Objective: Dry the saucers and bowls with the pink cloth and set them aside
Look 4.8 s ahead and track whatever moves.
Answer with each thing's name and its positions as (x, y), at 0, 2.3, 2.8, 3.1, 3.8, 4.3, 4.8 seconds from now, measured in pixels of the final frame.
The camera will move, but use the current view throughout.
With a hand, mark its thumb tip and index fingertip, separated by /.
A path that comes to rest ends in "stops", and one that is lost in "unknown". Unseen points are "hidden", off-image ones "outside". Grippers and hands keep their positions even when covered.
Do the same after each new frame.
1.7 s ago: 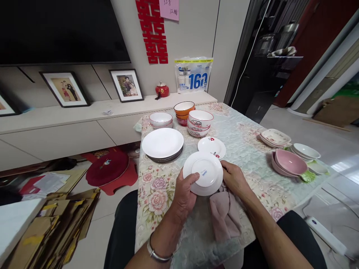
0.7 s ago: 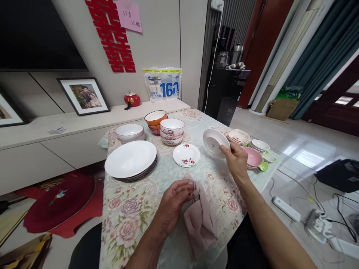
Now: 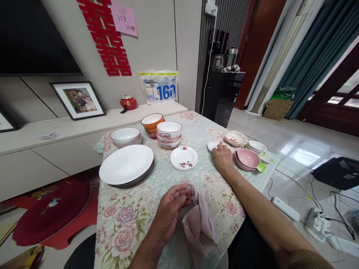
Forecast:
white saucer with red flowers: (184, 158) (184, 157) (186, 157) (188, 157) (176, 176) (168, 175) (175, 178)
pink cloth: (200, 224) (200, 224) (200, 224) (200, 224) (200, 224) (198, 224) (191, 194)
left hand: (187, 193)/(187, 186) (183, 221)/(185, 215) (182, 184)/(182, 174) (180, 183)/(179, 174) (174, 181)/(169, 167) (170, 182)/(160, 167) (178, 189)/(172, 167)
right hand: (217, 152)/(215, 152) (189, 158)/(193, 152) (196, 156)/(196, 153) (196, 155)/(198, 152) (189, 161)/(188, 162) (193, 200)/(188, 200) (188, 163)/(186, 159)

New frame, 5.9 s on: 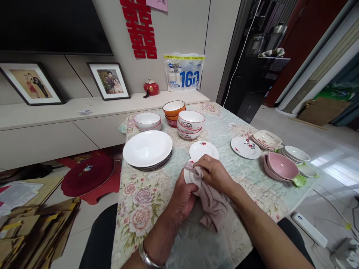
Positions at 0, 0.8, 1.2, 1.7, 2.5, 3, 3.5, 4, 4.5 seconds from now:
white saucer with red flowers: (196, 176) (195, 176) (197, 177) (196, 177) (196, 179) (195, 180) (192, 180) (194, 183) (194, 185)
pink cloth: (210, 198) (210, 200) (212, 198) (212, 198) (211, 197) (210, 199) (211, 205) stops
left hand: (201, 190)/(197, 165) (200, 191)/(195, 163) (197, 190)/(192, 162) (194, 187)/(189, 161) (196, 186)/(193, 162) (194, 183)/(189, 161) (188, 168)/(188, 163) (189, 169)/(185, 162) (190, 166)/(189, 162)
right hand: (200, 169)/(192, 170) (200, 167)/(193, 165) (205, 163)/(199, 160) (203, 165)/(197, 163) (206, 161)/(202, 156) (204, 164)/(196, 159) (198, 173)/(189, 171) stops

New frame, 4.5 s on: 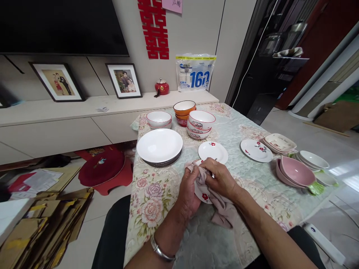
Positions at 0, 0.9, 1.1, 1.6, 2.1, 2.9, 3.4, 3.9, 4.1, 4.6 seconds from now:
left hand: (201, 165)/(199, 161) (201, 177)/(194, 162) (203, 176)/(196, 162) (204, 171)/(200, 163) (202, 173)/(197, 161) (209, 180)/(204, 163) (203, 175)/(196, 161) (205, 180)/(201, 163) (202, 174)/(198, 162) (197, 166)/(197, 161)
right hand: (206, 173)/(198, 171) (213, 168)/(208, 166) (208, 175)/(201, 175) (208, 174)/(203, 175) (208, 174)/(201, 172) (210, 167)/(203, 162) (216, 162)/(214, 165) (218, 163)/(211, 159) (212, 168)/(205, 165) (214, 169)/(207, 168)

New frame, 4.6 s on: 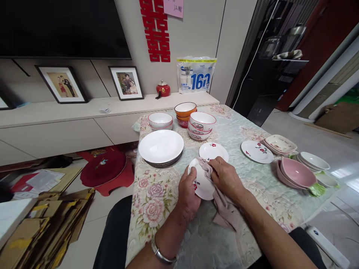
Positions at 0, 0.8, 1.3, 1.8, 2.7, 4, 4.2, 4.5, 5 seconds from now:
white saucer with red flowers: (203, 179) (207, 184) (202, 177) (202, 178) (204, 180) (217, 168) (212, 172) (211, 182) (214, 193)
pink cloth: (225, 207) (225, 206) (229, 208) (228, 207) (226, 211) (230, 190) (232, 188) (231, 188) (232, 197)
left hand: (198, 166)/(198, 161) (203, 168)/(204, 166) (191, 163)/(197, 163) (190, 162)/(200, 163) (192, 162)/(202, 162) (210, 170)/(210, 165) (213, 173)/(209, 160) (212, 175)/(210, 167) (217, 185)/(216, 173)
right hand: (215, 170)/(208, 168) (213, 169)/(205, 168) (213, 179)/(205, 180) (216, 175)/(211, 177) (209, 174)/(201, 173) (228, 156)/(223, 152) (221, 156)/(217, 154) (225, 154)/(222, 163) (210, 169)/(211, 175)

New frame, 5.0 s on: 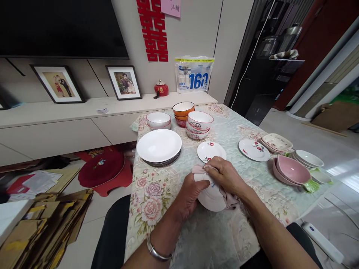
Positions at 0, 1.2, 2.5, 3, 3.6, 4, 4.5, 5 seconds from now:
white saucer with red flowers: (211, 191) (210, 191) (205, 200) (204, 200) (204, 202) (204, 204) (202, 193) (206, 204)
pink cloth: (228, 195) (229, 199) (228, 203) (228, 204) (189, 184) (190, 184) (226, 202) (192, 185)
left hand: (214, 183)/(213, 172) (210, 183)/(209, 171) (205, 195)/(202, 177) (204, 192)/(200, 176) (205, 198)/(204, 184) (204, 201)/(204, 184) (203, 189)/(197, 172) (206, 201)/(205, 183)
right hand: (208, 168)/(208, 174) (206, 168)/(207, 173) (205, 170)/(206, 176) (204, 171)/(206, 176) (194, 182)/(195, 189) (195, 180)/(196, 186) (207, 168)/(209, 174) (197, 180)/(197, 185)

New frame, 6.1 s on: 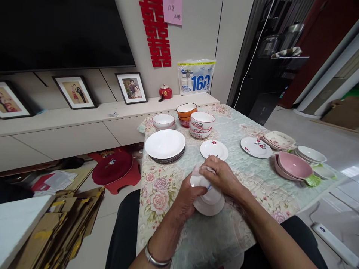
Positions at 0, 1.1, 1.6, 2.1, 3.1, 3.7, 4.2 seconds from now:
white saucer with red flowers: (208, 194) (208, 194) (205, 186) (208, 193) (208, 196) (206, 181) (210, 194)
pink cloth: (199, 172) (232, 198) (229, 197) (231, 199) (196, 179) (231, 196) (199, 175)
left hand: (208, 191)/(206, 174) (209, 192)/(208, 173) (208, 186)/(203, 168) (210, 193)/(208, 174) (210, 193)/(209, 176) (208, 183)/(204, 167) (214, 193)/(211, 182)
right hand: (202, 171)/(202, 175) (204, 169)/(205, 171) (208, 164)/(208, 165) (206, 166)/(206, 169) (197, 175)/(197, 180) (210, 160)/(214, 165) (201, 171)/(198, 174)

